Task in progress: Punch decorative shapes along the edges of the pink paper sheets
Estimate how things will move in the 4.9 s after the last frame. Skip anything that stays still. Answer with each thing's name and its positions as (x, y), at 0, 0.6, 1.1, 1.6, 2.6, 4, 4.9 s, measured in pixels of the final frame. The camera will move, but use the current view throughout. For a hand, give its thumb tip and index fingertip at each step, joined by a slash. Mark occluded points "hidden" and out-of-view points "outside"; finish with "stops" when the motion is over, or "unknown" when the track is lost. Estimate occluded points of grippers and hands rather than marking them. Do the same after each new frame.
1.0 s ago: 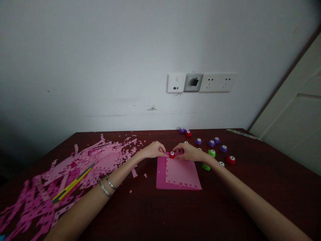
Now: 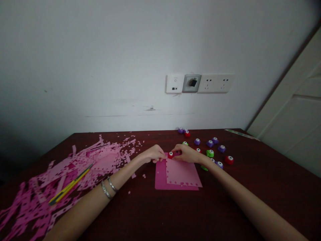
red craft punch: (171, 155) (171, 155) (174, 152) (200, 133) (228, 145) stops
red craft punch: (187, 134) (187, 134) (187, 134) (187, 134) (187, 134) (187, 133) (173, 150)
left hand: (167, 158)/(164, 160) (166, 159)/(163, 162) (166, 160)/(162, 163) (165, 156)/(162, 158) (165, 152)/(160, 154) (165, 146)/(162, 149) (171, 153)/(172, 150)
right hand: (175, 157)/(171, 156) (175, 157)/(172, 157) (177, 154)/(175, 154) (201, 135)/(200, 135) (223, 137)/(222, 136) (186, 135)/(190, 135) (176, 153)/(175, 153)

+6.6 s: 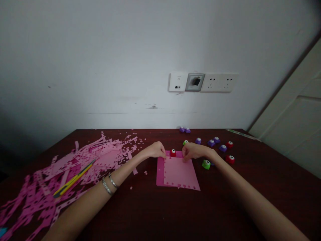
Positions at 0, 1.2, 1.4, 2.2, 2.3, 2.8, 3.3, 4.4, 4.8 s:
light pink paper sheet: (180, 172) (179, 169) (178, 169) (179, 165) stops
left hand: (167, 157)/(166, 158) (165, 157)/(163, 157) (165, 156)/(163, 157) (164, 153)/(163, 155) (165, 153)/(163, 155) (165, 142)/(161, 147) (178, 146)/(168, 151) (177, 151)/(170, 155) (178, 152)/(169, 154)
right hand: (185, 161)/(187, 159) (185, 156)/(184, 157) (186, 155)/(184, 157) (186, 151)/(184, 154) (186, 151)/(184, 154) (176, 147)/(185, 154) (171, 151)/(179, 155) (172, 153)/(179, 156) (173, 153)/(179, 157)

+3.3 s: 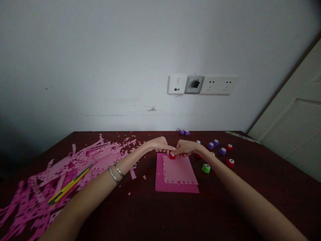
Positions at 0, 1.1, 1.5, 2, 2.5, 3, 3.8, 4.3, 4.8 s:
left hand: (177, 149)/(168, 154) (177, 155)/(169, 158) (177, 156)/(168, 158) (178, 156)/(168, 156) (175, 145)/(166, 149) (175, 156)/(169, 157) stops

